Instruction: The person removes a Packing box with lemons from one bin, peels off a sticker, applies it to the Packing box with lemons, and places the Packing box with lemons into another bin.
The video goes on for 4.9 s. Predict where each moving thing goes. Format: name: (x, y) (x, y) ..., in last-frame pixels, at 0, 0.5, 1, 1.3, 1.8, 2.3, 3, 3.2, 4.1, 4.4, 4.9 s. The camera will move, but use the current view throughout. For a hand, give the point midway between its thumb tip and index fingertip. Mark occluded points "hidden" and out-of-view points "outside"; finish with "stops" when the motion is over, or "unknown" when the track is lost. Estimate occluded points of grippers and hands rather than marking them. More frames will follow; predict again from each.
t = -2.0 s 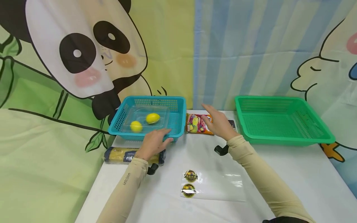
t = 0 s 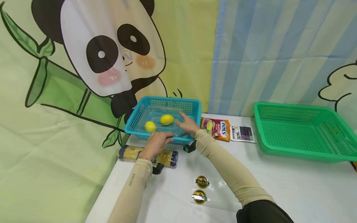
clear plastic box with lemons: (160, 121) (160, 120) (160, 120) (161, 120) (162, 120) (161, 113) (176, 107) (182, 106) (222, 124) (228, 136) (226, 146)
right hand: (175, 116) (174, 118) (175, 116) (177, 117) (180, 115) (180, 108) (197, 102) (206, 102) (248, 122) (256, 136) (253, 147)

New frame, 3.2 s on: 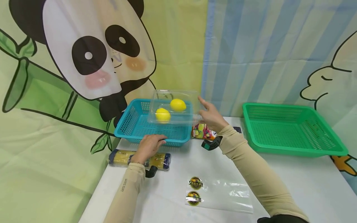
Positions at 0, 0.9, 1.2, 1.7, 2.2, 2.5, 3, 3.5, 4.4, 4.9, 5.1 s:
clear plastic box with lemons: (175, 108) (214, 125) (221, 136) (218, 146) stops
right hand: (198, 103) (239, 122) (247, 135) (244, 146) (243, 149) (243, 148) (248, 146) (229, 160) (205, 180) (201, 179) (198, 184)

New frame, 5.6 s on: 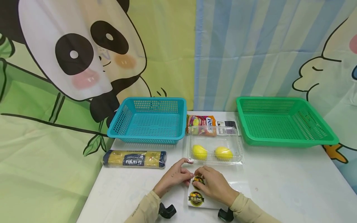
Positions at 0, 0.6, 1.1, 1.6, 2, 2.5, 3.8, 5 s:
round black and gold sticker: (198, 181) (199, 181) (199, 182) (200, 182) (204, 177) (205, 174) (206, 151) (211, 146)
glossy white sticker backing sheet: (215, 200) (215, 200) (215, 200) (229, 185) (215, 197) (218, 191) stops
left hand: (193, 170) (192, 170) (193, 171) (193, 171) (192, 171) (187, 174) (202, 156) (204, 148)
right hand: (193, 182) (192, 181) (192, 183) (192, 184) (199, 179) (206, 173) (203, 158) (218, 148)

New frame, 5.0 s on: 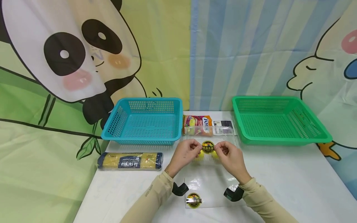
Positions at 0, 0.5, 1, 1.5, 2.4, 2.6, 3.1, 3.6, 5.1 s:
round black and gold sticker: (208, 147) (211, 142) stops
left hand: (201, 148) (203, 143) (204, 142) (203, 143) (203, 144) (202, 143) (205, 139) (206, 145) (193, 141)
right hand: (215, 149) (218, 143) (219, 141) (217, 142) (217, 144) (218, 143) (216, 141) (216, 146) (242, 135)

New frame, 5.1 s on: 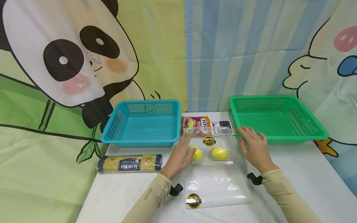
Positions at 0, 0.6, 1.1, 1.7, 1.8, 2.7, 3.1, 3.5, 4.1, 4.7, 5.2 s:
clear plastic box with lemons: (210, 146) (210, 146) (210, 145) (211, 144) (212, 144) (221, 128) (225, 123) (234, 117) (249, 111) (262, 110) (267, 110)
round black and gold sticker: (209, 141) (209, 141) (209, 142) (209, 141) (209, 140) (218, 125) (223, 119) (231, 113) (246, 107) (258, 106) (265, 107)
left hand: (192, 141) (189, 141) (189, 142) (188, 144) (188, 144) (196, 129) (200, 123) (208, 117) (223, 111) (236, 110) (243, 111)
right hand: (239, 134) (253, 135) (263, 137) stops

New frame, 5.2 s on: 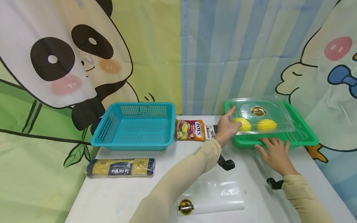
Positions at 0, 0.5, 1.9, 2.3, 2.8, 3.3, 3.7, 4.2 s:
clear plastic box with lemons: (261, 115) (262, 118) (266, 120) (263, 122) stops
round black and gold sticker: (258, 111) (260, 113) (265, 117) (263, 120) stops
left hand: (237, 115) (240, 118) (247, 120) (246, 121) (245, 124) (245, 124) (245, 121) (248, 119)

